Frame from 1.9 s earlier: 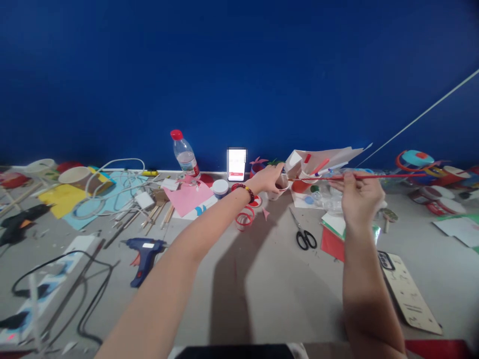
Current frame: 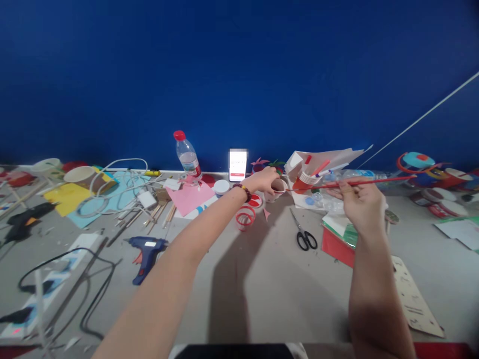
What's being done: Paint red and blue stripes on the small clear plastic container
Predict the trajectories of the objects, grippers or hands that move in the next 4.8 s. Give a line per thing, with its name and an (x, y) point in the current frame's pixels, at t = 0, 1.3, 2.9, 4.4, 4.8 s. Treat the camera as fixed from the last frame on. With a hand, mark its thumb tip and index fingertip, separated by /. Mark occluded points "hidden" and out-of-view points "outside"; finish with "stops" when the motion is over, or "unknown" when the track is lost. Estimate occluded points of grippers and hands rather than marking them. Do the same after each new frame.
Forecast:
red paintbrush: (350, 183) (343, 183) (305, 173) (296, 171) (292, 172)
right hand: (336, 179)/(339, 184) (335, 174)/(337, 182) (293, 176)/(294, 182) (287, 176)/(285, 180) (286, 178)/(282, 182)

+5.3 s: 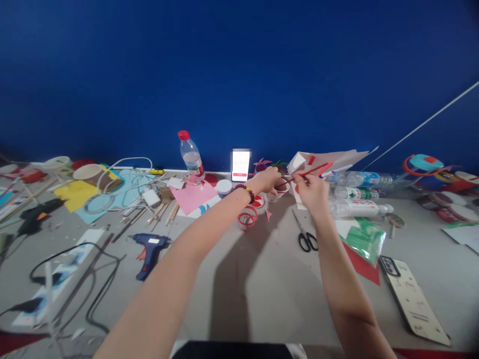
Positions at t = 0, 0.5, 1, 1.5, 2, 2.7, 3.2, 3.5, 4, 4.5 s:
red paintbrush: (305, 174) (330, 171) (340, 175) (342, 176) (345, 176) (348, 176) (351, 177) (345, 178) stops
right hand: (295, 175)/(292, 179) (317, 168)/(318, 175) (330, 170)/(330, 177) (332, 171)/(334, 177) (334, 171)/(336, 178) (337, 171)/(338, 178) (341, 171)/(343, 177) (334, 172)/(337, 174) (332, 172)/(334, 178) (333, 172)/(336, 179)

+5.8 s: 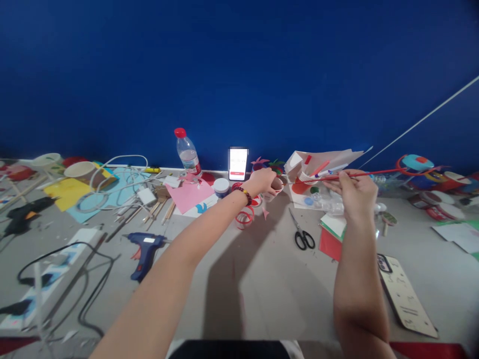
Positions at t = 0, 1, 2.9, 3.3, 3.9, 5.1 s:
red paintbrush: (346, 177) (339, 179) (345, 180) (334, 179) (327, 177) (311, 169)
right hand: (335, 170)/(340, 174) (330, 171)/(334, 179) (334, 171)/(342, 177) (325, 171)/(330, 179) (317, 172)/(321, 180) (299, 167)/(306, 178)

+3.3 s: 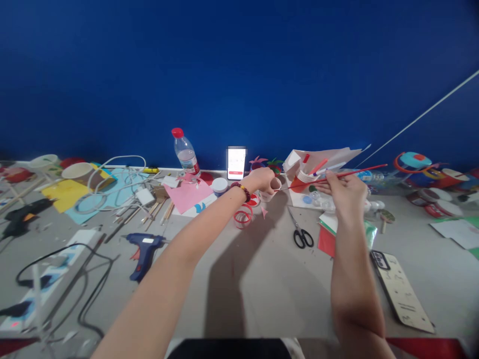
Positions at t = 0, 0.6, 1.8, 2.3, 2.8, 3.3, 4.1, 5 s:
red paintbrush: (332, 177) (325, 176) (309, 168) (308, 169) (308, 169) (372, 169) (357, 180) (352, 178)
right hand: (322, 170)/(328, 178) (315, 170)/(320, 178) (297, 166)/(304, 176) (299, 166)/(304, 178) (298, 167)/(302, 180) (361, 160)/(361, 178) (365, 164)/(356, 178) (359, 164)/(353, 176)

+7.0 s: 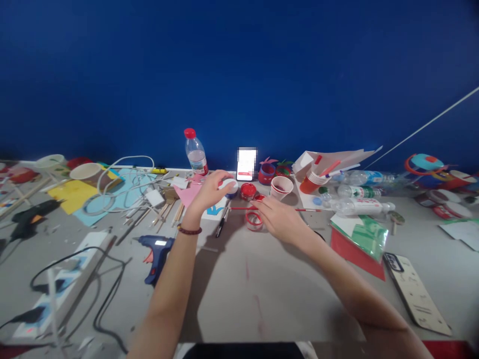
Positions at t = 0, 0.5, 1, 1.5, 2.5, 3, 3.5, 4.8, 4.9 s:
red paintbrush: (271, 208) (284, 211) (285, 203) (280, 184) (314, 178) (308, 180) stops
white lid of red paint jar: (260, 198) (260, 198) (260, 198) (260, 198) (265, 199) (263, 185) (250, 185) stops
left hand: (235, 185)/(233, 179) (247, 214)/(242, 215) (247, 206)/(247, 211) (243, 189)/(244, 179) (272, 209)/(263, 198) (264, 195)/(268, 185) (250, 192)/(246, 186) (252, 191)/(254, 184) (250, 191)/(255, 183)
right hand: (262, 212)/(249, 204) (259, 216)/(249, 212) (268, 210)/(255, 201) (288, 191)/(277, 186) (317, 184)/(309, 179) (313, 185)/(304, 181) (310, 186)/(302, 182) (315, 186)/(306, 182) (315, 186)/(306, 182)

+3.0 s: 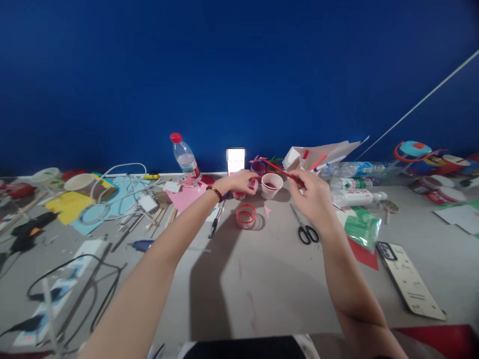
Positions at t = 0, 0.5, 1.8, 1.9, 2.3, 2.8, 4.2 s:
white lid of red paint jar: (252, 183) (239, 185) (244, 184) (243, 184) (243, 183) (248, 183) (247, 183)
red paint jar: (239, 194) (239, 194) (244, 190) (243, 191) (243, 190) (248, 189) (247, 189)
left hand: (253, 193)/(257, 183) (238, 192)/(235, 186) (242, 191)/(244, 183) (240, 190)/(245, 183) (241, 190)/(247, 179) (251, 189)/(250, 177) (231, 189)/(226, 179)

